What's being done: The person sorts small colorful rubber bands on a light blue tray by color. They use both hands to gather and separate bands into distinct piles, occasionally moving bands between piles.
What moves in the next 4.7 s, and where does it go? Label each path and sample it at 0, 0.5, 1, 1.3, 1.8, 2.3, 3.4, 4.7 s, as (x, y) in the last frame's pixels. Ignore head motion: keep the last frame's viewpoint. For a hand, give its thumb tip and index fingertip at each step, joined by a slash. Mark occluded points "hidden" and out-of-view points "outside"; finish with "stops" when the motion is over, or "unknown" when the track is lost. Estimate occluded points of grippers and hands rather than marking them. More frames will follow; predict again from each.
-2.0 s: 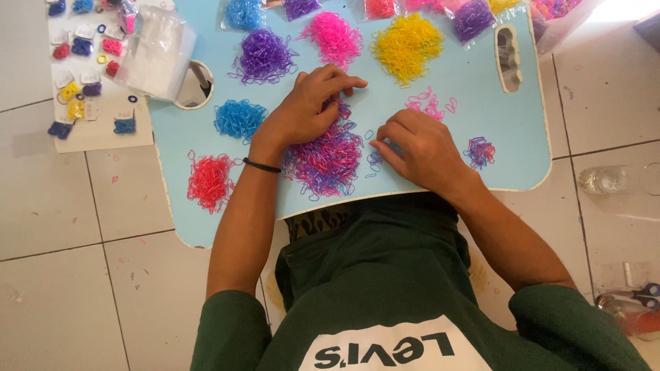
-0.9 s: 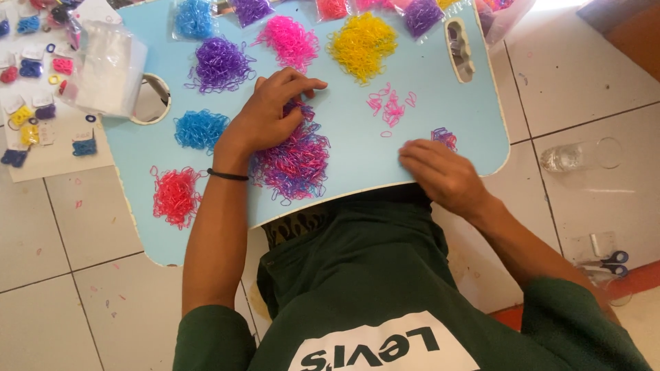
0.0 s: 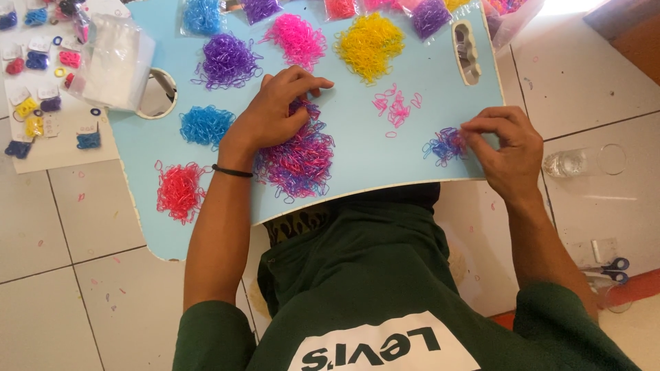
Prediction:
pinch of blue and purple rubber bands: hidden hidden hidden (350, 146) (354, 150) (356, 159) hidden hidden
right hand: (464, 129)/(465, 125) (330, 167)/(322, 145) (343, 152)/(322, 142) (379, 139)/(360, 137) (376, 154)/(356, 151) (346, 172)/(340, 161) (410, 170)/(406, 162) (388, 120)/(381, 113)

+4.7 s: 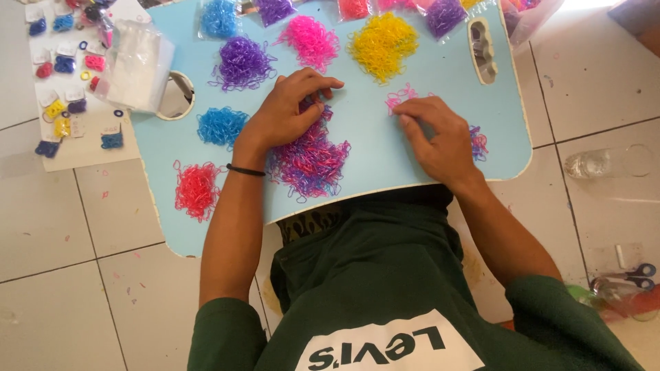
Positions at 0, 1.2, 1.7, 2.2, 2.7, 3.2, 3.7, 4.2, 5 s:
left hand: (319, 104)/(342, 87) (344, 136)/(355, 95) (345, 134)/(354, 95) (345, 124)/(354, 94) (348, 141)/(357, 97) (346, 135)/(357, 97) (347, 138)/(357, 98) (345, 141)/(357, 99) (347, 143)/(358, 100)
right hand: (404, 116)/(396, 109) (356, 152)/(352, 149) (355, 154)/(349, 150) (360, 146)/(348, 141) (369, 146)/(355, 146) (373, 148)/(362, 153) (373, 145)/(360, 147) (371, 150)/(359, 152) (368, 145)/(352, 142)

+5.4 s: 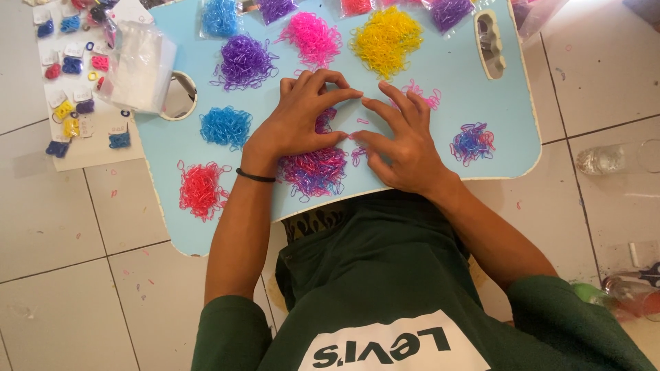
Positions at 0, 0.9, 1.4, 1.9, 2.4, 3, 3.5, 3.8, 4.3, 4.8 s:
pinch of purple and pink rubber bands: (359, 155) (359, 155) (359, 155) (359, 155) (361, 153) (363, 156) (369, 157) (373, 159) stops
left hand: (344, 138)/(360, 95) (349, 127)/(357, 90) (337, 120)/(356, 92) (344, 125)/(356, 92) (355, 144)/(368, 100) (355, 135)/(366, 98) (364, 150)/(375, 107) (356, 144)/(370, 103) (344, 110)/(357, 93) (340, 107)/(351, 95)
right hand: (371, 145)/(354, 140) (371, 146)/(350, 135) (385, 119)/(378, 114) (390, 131)/(382, 120) (373, 155)/(361, 151) (369, 156)/(371, 151) (378, 152)/(369, 151) (385, 154)/(373, 156) (359, 171)/(354, 144) (418, 115)/(411, 108)

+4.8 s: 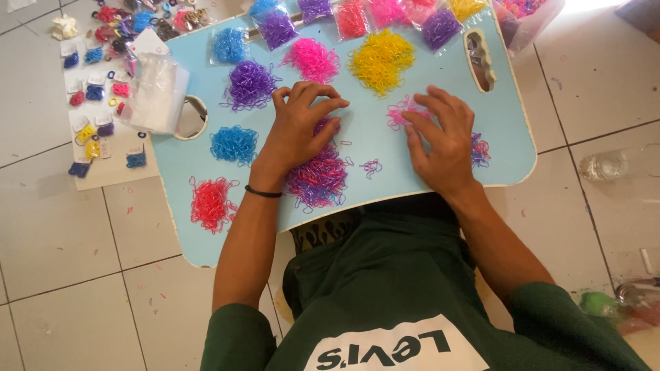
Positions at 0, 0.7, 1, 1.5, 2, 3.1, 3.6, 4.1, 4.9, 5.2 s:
small pile of blue, purple and red rubber bands: (480, 150) (480, 150) (480, 150) (480, 150) (480, 150) (455, 156) (463, 149) (471, 142) (482, 145) (482, 145)
pinch of purple and pink rubber bands: (371, 168) (371, 168) (373, 166) (377, 162) (381, 158) hidden hidden hidden hidden hidden
left hand: (336, 118)/(346, 107) (327, 110)/(339, 101) (324, 103)/(334, 94) stops
right hand: (410, 124)/(403, 117) (346, 180)/(346, 147) (347, 185)/(343, 163) (365, 182)/(356, 162) (393, 156)/(379, 153) (437, 159)/(450, 129) (456, 146)/(453, 139) (445, 147)/(467, 102) (356, 165)/(350, 130) (336, 155)/(331, 116)

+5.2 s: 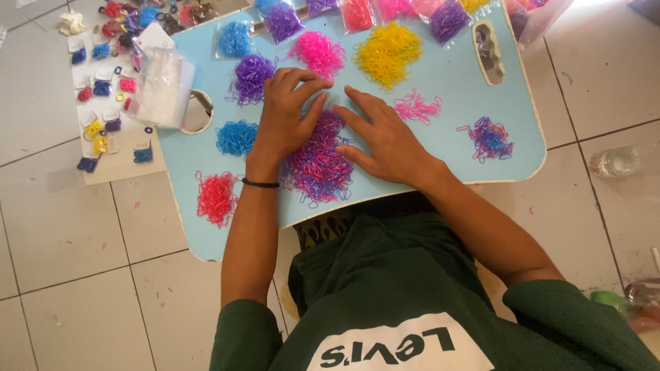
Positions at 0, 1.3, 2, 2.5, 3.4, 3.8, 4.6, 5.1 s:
left hand: (323, 95)/(332, 87) (336, 118)/(337, 115) (355, 113)/(358, 115) (356, 110)/(364, 105) (340, 123)/(349, 140) stops
right hand: (338, 148)/(333, 108) (352, 153)/(355, 120) (365, 138)/(366, 130) (386, 122)/(388, 121) (395, 134)/(375, 130) (387, 141)/(364, 136) (379, 151)/(355, 144) (386, 153)/(367, 153)

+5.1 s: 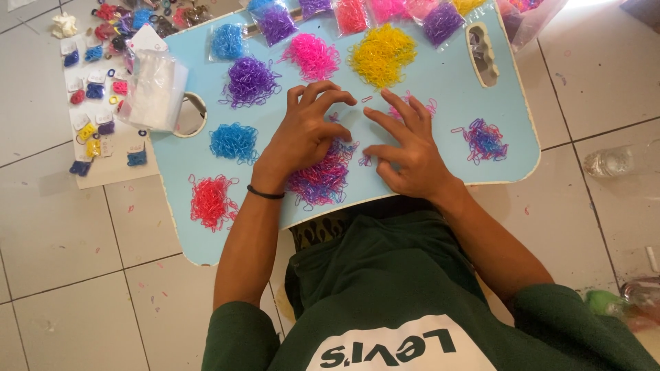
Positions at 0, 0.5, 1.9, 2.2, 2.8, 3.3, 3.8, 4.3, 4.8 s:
left hand: (338, 124)/(348, 141) (342, 130)/(354, 148) (336, 128)/(365, 140) (337, 128)/(360, 144) (340, 140)/(362, 154) (349, 143)/(365, 144) (348, 128)/(355, 122) (345, 128)/(350, 126) (335, 126)/(345, 115)
right hand: (383, 156)/(365, 156) (397, 136)/(379, 130) (387, 155)/(370, 160) (403, 141)/(384, 149) (394, 145)/(378, 150) (393, 142)/(381, 146) (401, 137)/(384, 127) (379, 158)/(363, 161) (366, 158)/(350, 131)

